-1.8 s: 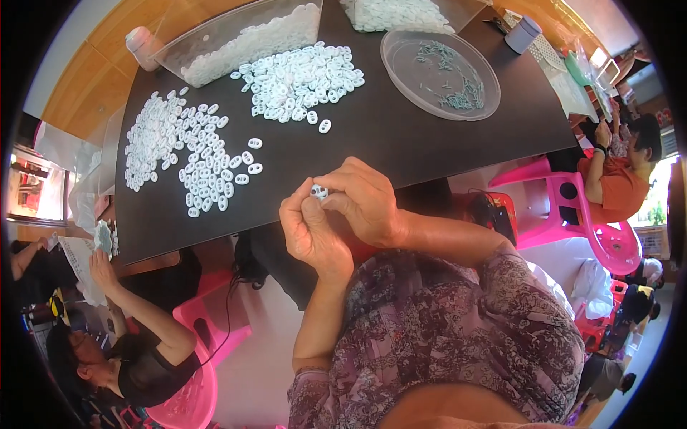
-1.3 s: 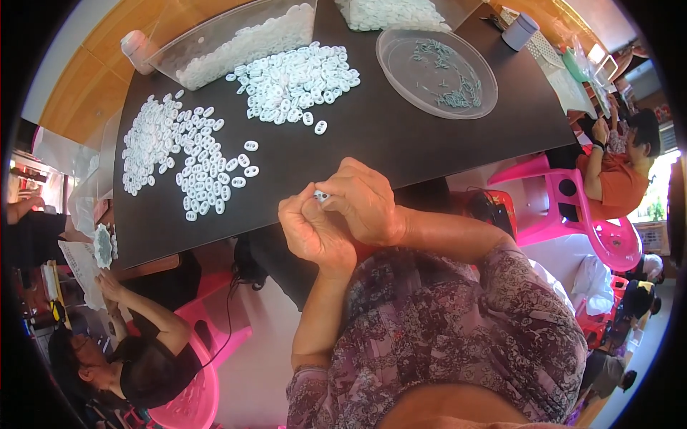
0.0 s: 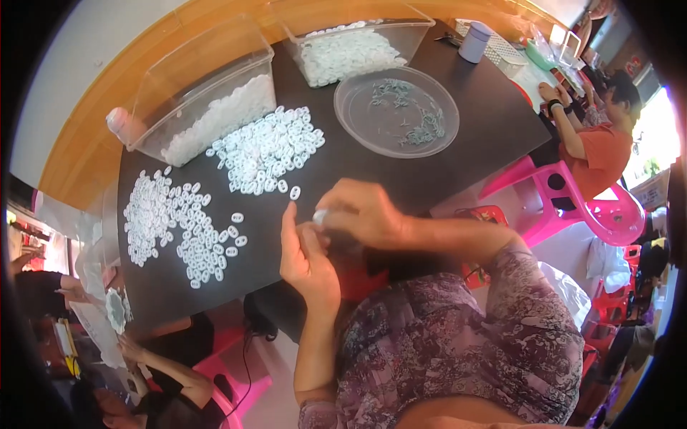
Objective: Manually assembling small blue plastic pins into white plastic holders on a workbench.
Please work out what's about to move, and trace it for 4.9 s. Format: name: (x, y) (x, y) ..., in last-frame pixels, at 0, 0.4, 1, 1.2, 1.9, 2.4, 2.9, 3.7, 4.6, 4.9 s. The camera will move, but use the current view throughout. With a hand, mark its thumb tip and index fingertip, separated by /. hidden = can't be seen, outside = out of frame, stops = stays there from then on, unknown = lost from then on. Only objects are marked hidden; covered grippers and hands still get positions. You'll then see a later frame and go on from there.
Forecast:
small blue plastic pin: hidden hidden hidden hidden hidden hidden (357, 156) (325, 187) (298, 235) (297, 241)
left hand: (306, 227)/(298, 207) (292, 198)/(289, 192) (296, 207)/(301, 194) (274, 205)/(271, 192) (255, 201)/(253, 185) (263, 193)/(268, 182) (271, 187)/(270, 184) (271, 191)/(264, 189) (290, 240)/(287, 234) (293, 245)/(290, 235)
right hand: (326, 219)/(323, 210) (372, 15)/(367, 12) (377, 121)/(371, 121) (381, 133)/(381, 131) (386, 126)/(383, 122) (378, 132)/(376, 129) (368, 151)/(363, 147) (335, 182)/(329, 179) (306, 231)/(299, 222) (305, 236)/(298, 226)

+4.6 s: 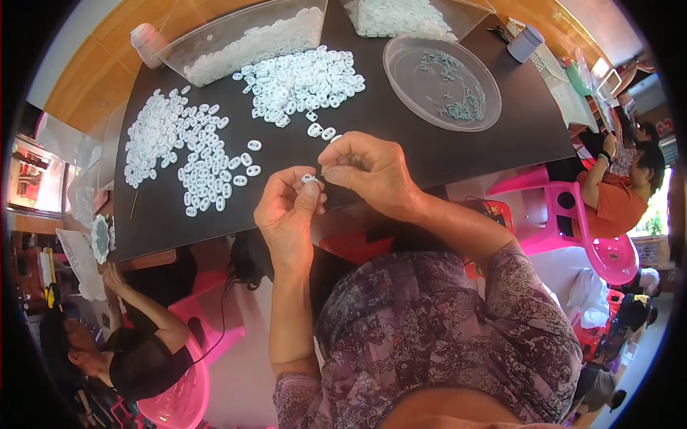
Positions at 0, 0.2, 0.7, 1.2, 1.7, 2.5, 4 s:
left hand: (312, 178)/(310, 172) (315, 184)/(312, 173) (318, 187)/(314, 176) (319, 190)/(318, 179) (318, 190)/(315, 178) (318, 187)/(317, 175) (305, 182)/(302, 171)
right hand: (331, 173)/(325, 161) (329, 178)/(323, 166) (329, 182)/(325, 169) (328, 184)/(323, 173) (328, 183)/(323, 173) (330, 178)/(326, 173) (344, 147)/(348, 141)

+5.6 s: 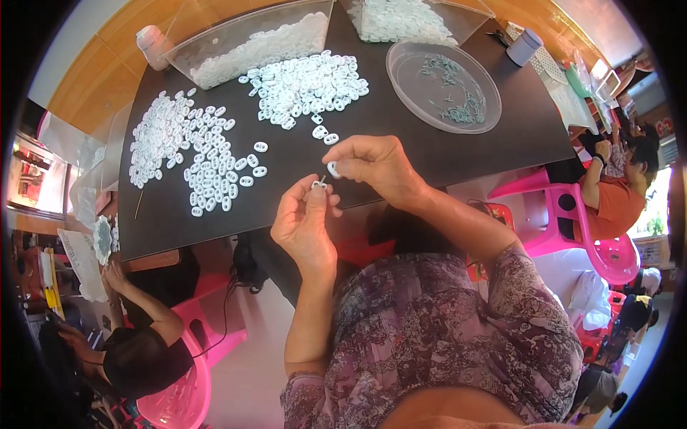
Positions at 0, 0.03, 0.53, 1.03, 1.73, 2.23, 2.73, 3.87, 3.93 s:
white oval plastic holder: (334, 169) (334, 168) (327, 171) (326, 172) (326, 177) (327, 176) (331, 177) (323, 190) (323, 191)
right hand: (340, 168)/(332, 162) (340, 167)/(332, 161) (333, 168)/(327, 165) (335, 171)/(329, 166) (337, 172)/(329, 170) (340, 177)/(329, 170) (338, 184)/(329, 167) (331, 199)/(322, 178) (330, 200)/(323, 178)

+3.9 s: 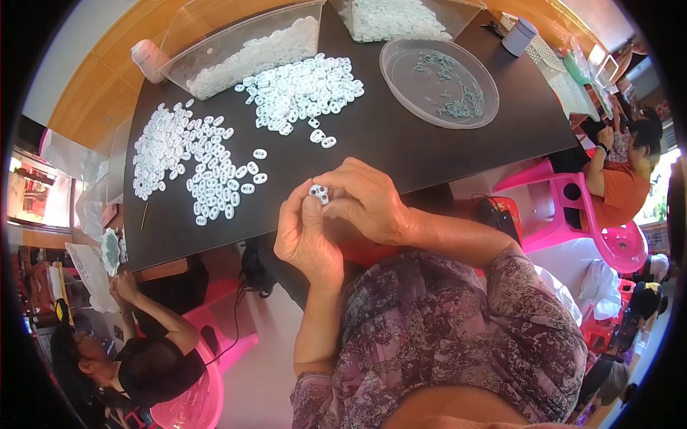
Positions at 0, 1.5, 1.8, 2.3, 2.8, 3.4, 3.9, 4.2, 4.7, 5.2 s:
white oval plastic holder: (317, 192) (316, 206) (316, 207) (315, 202) (387, 115) hidden hidden hidden hidden hidden
white oval plastic holder: (321, 195) (319, 207) (318, 207) (317, 202) (387, 115) hidden hidden hidden hidden hidden
white oval plastic holder: (317, 136) (317, 136) (317, 136) (317, 136) (317, 136) (319, 135) (313, 143) (310, 146) (301, 149) (322, 149)
white oval plastic holder: (313, 123) (313, 123) (313, 123) (313, 123) (313, 123) (313, 123) (313, 123) (313, 124) (313, 147) (312, 133)
small blue plastic pin: (320, 193) (318, 206) (318, 207) (316, 202) hidden hidden hidden hidden hidden hidden
left hand: (312, 198)/(310, 183) (305, 219)/(307, 199) (307, 220)/(309, 206) (301, 211)/(303, 196) (319, 181)/(315, 169) (310, 148)/(308, 133) (306, 143)/(298, 144) (304, 148)/(295, 148) (297, 148)/(291, 146) (317, 156)/(313, 143)
right hand: (329, 204)/(320, 183) (321, 210)/(322, 199) (316, 212)/(322, 200) (322, 204)/(320, 191) (390, 119)/(390, 106) outside (371, 94)/(369, 89) (327, 139)/(325, 132) (322, 145)/(323, 141) (330, 149)/(330, 146)

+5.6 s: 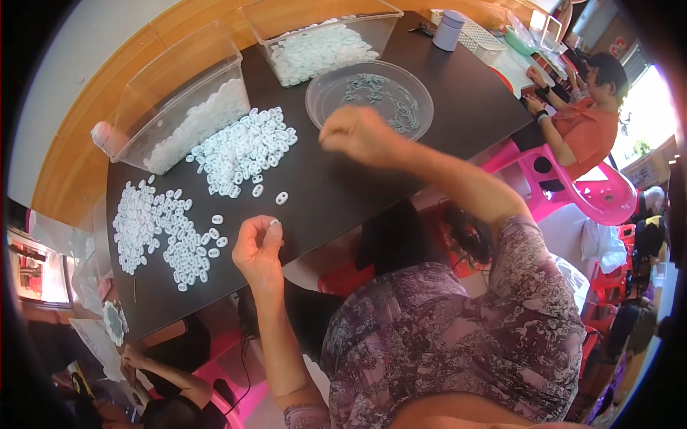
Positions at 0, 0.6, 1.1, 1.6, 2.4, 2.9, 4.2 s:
white oval plastic holder: (275, 223) (286, 225) (283, 226) (282, 227) (288, 231) (285, 241) (283, 247)
left hand: (277, 220)/(275, 223) (285, 224)/(283, 226) (284, 226)/(281, 228) (284, 227)/(281, 229) (288, 230)/(286, 229) (285, 241)/(283, 237) (284, 246)/(284, 245)
right hand: (330, 145)/(330, 142) (367, 124)/(371, 121) (370, 127)/(373, 125) (356, 127)/(362, 124) (317, 195)/(309, 193) (298, 234)/(294, 226) (295, 241)/(291, 234)

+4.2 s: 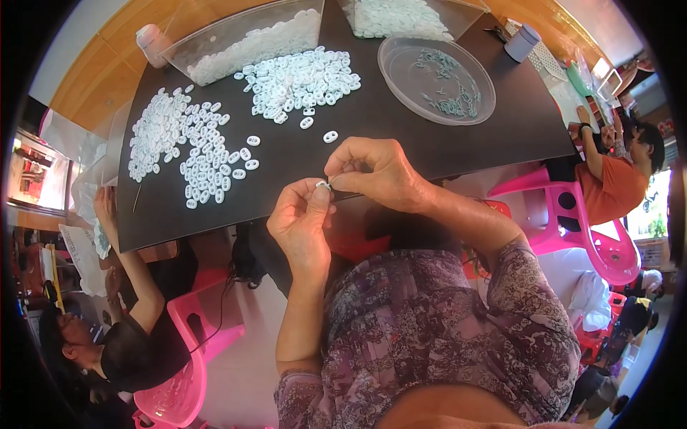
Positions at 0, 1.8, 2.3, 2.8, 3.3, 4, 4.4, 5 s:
white oval plastic holder: (323, 184) (314, 184) (313, 185) (305, 179) (305, 179) (311, 173) (309, 180) (314, 181)
white oval plastic holder: (330, 136) (330, 136) (330, 136) (332, 137) (334, 147) (325, 172) (327, 164) (321, 165)
small blue plastic pin: (328, 183) (318, 183) (316, 184) (311, 175) (311, 175) (314, 168) (313, 173) (318, 174)
left hand: (323, 185)/(322, 184) (315, 188)/(315, 184) (314, 189)/(315, 186) (305, 181)/(301, 169) (304, 180)/(302, 172) (310, 174)/(308, 166) (309, 180)/(304, 173) (315, 184)/(309, 173)
right hand: (335, 183)/(333, 175) (329, 182)/(327, 181) (323, 182)/(323, 180) (341, 136)/(334, 127) (338, 148)/(334, 139) (325, 163)/(318, 169) (330, 166)/(323, 160) (328, 162)/(321, 160)

